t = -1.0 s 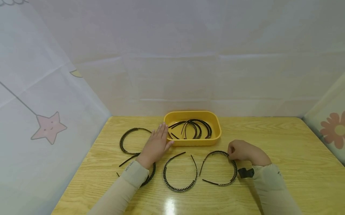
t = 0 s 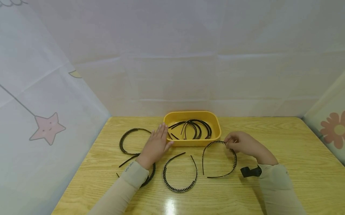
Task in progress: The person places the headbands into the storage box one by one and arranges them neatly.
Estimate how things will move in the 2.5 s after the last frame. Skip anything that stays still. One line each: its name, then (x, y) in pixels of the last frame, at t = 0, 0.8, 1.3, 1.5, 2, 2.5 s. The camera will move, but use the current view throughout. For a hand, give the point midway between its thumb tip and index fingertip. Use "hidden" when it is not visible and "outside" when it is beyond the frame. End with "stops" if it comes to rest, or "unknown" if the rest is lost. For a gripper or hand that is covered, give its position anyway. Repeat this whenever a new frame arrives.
black toothed headband: (220, 159) (214, 148) (209, 138) (206, 133) (202, 124) (195, 122)
right hand: (221, 144) (219, 134) (219, 129) (219, 128) (214, 124) (206, 121)

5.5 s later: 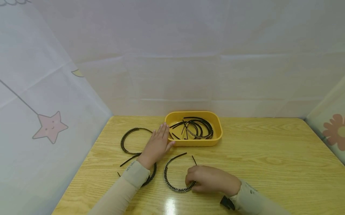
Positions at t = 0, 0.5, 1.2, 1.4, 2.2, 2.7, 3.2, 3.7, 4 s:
black toothed headband with silver trim: (181, 173) (183, 172) (185, 169) (188, 165) (195, 153) (197, 142) (198, 130) (197, 123) (195, 120)
right hand: (186, 189) (186, 190) (184, 183) (184, 176) (192, 147) (198, 133) (206, 121) (208, 117) (206, 115)

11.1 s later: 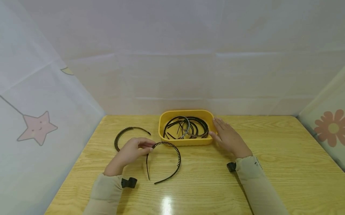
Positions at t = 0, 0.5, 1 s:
black toothed headband: (163, 162) (173, 150) (180, 135)
left hand: (150, 146) (154, 140) (158, 130)

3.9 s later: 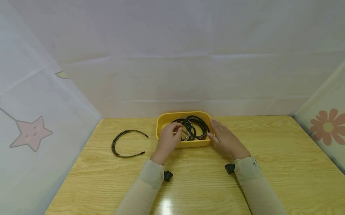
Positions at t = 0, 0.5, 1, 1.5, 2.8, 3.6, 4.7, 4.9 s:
dark brown toothed headband: (129, 143) (129, 143) (129, 143) (129, 143) (134, 142) (132, 135) (145, 120) (150, 120)
left hand: (178, 127) (151, 121) (129, 126) (114, 134) (113, 144) (110, 136) (124, 125) (129, 124)

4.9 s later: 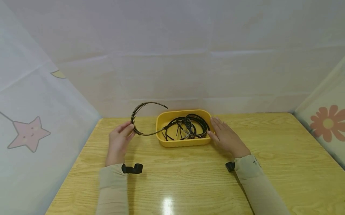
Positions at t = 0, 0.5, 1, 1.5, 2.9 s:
dark brown toothed headband: (149, 119) (160, 118) (170, 120) (177, 123) (180, 127)
left hand: (128, 123) (138, 123) (149, 123) (156, 125) (158, 127)

